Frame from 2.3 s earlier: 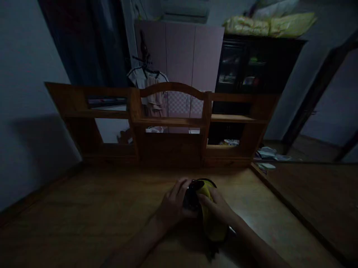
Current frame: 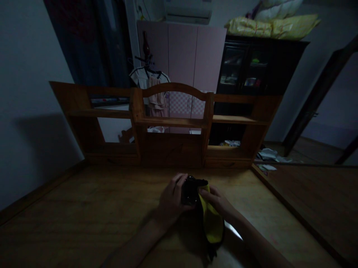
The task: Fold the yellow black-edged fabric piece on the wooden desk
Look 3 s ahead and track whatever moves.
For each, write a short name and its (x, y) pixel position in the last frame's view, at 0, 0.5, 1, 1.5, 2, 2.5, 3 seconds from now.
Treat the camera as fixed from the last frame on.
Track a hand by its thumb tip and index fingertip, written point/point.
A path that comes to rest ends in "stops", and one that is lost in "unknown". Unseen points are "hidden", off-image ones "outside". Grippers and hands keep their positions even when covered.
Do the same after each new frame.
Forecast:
yellow cloth with black edging: (211, 216) (213, 218) (212, 218) (207, 211) (207, 209) (206, 206) (207, 206)
small glossy black object: (190, 192) (191, 197) (194, 199) (195, 198) (196, 195) (197, 198) (195, 201)
left hand: (194, 200)/(186, 176) (198, 209)/(190, 180) (202, 211)/(201, 187) (194, 203)/(203, 185) (191, 205)/(202, 185) (192, 207)/(203, 187) (198, 215)/(201, 187)

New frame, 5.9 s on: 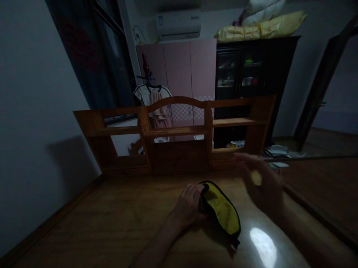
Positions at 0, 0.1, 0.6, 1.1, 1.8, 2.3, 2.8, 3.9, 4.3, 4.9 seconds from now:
yellow cloth with black edging: (222, 209) (220, 207) (220, 205) (218, 205) (224, 211) (224, 212) (226, 217) stops
small glossy black object: (202, 202) (201, 199) (202, 197) (202, 199) (206, 205) (206, 204) (208, 208) (204, 201) (206, 203) (206, 205)
left hand: (207, 213)/(205, 188) (206, 211)/(205, 187) (207, 207)/(202, 184) (211, 212)/(201, 185) (214, 221)/(206, 191) (214, 220)/(208, 191) (216, 226)/(211, 195) (211, 212)/(204, 188) (212, 214)/(207, 190) (214, 217)/(208, 191)

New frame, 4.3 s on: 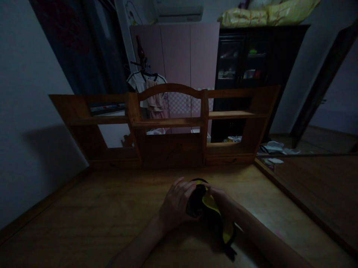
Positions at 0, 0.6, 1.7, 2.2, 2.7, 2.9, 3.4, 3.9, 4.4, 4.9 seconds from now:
yellow cloth with black edging: (217, 214) (217, 215) (213, 213) (207, 208) (207, 203) stops
small glossy black object: (196, 201) (196, 203) (193, 194) (196, 193) (197, 196) stops
left hand: (202, 213)/(197, 188) (204, 216)/(199, 188) (195, 199)/(199, 185) (192, 201)/(202, 186) (200, 209)/(202, 187) (199, 207)/(200, 187) (192, 199)/(200, 188) (195, 203)/(200, 188) (198, 207)/(200, 188) (199, 210)/(202, 189)

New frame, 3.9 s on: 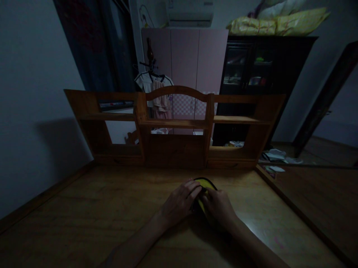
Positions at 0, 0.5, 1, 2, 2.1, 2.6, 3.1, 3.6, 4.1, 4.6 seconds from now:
left hand: (196, 203)/(202, 189) (199, 207)/(202, 188) (199, 210)/(203, 190) (200, 209)/(202, 188) (199, 207)/(203, 189) (202, 213)/(203, 189) (203, 216)/(201, 187) (201, 211)/(199, 185) (201, 216)/(202, 189) (205, 219)/(202, 189)
right hand: (204, 195)/(203, 196) (203, 194)/(199, 190) (202, 194)/(196, 189) (203, 197)/(199, 190) (202, 197)/(198, 189) (203, 197)/(197, 189) (205, 193)/(199, 191) (202, 202)/(198, 183) (200, 198)/(195, 187) (203, 196)/(200, 192)

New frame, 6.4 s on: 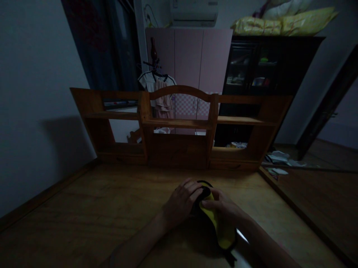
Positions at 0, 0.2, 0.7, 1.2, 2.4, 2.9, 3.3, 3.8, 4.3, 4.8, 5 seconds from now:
yellow cloth with black edging: (218, 220) (218, 222) (209, 214) (209, 214) (217, 226) (216, 225) (216, 228) (215, 227) (214, 210) (213, 202) (213, 199)
left hand: (200, 205)/(203, 190) (203, 212)/(206, 194) (197, 201)/(206, 193) (199, 204)/(205, 192) (201, 203)/(211, 201) (201, 203)/(214, 203) (203, 204)/(216, 203) (202, 204)/(216, 203) (203, 204)/(216, 202) (201, 203)/(212, 195) (201, 204)/(211, 195)
right hand: (203, 204)/(199, 195) (201, 206)/(197, 197) (203, 198)/(198, 190) (204, 200)/(200, 189) (199, 202)/(197, 195) (203, 200)/(200, 198) (203, 200)/(199, 201) (204, 200)/(200, 198) (208, 197)/(203, 189) stops

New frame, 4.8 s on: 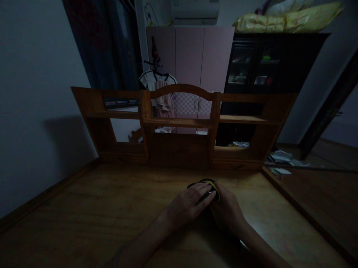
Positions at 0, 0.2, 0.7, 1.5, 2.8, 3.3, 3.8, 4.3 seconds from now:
left hand: (204, 203)/(215, 195) (204, 205)/(214, 195) (201, 203)/(214, 197) (204, 208)/(209, 190) (207, 209)/(208, 187) (205, 206)/(206, 185) (205, 210)/(209, 192) (208, 219)/(211, 198)
right hand: (211, 197)/(208, 187) (212, 198)/(207, 187) (209, 197)/(206, 184) (208, 196)/(203, 185) (211, 198)/(204, 179) (207, 192)/(205, 188) (204, 195)/(202, 193) (203, 200)/(199, 188)

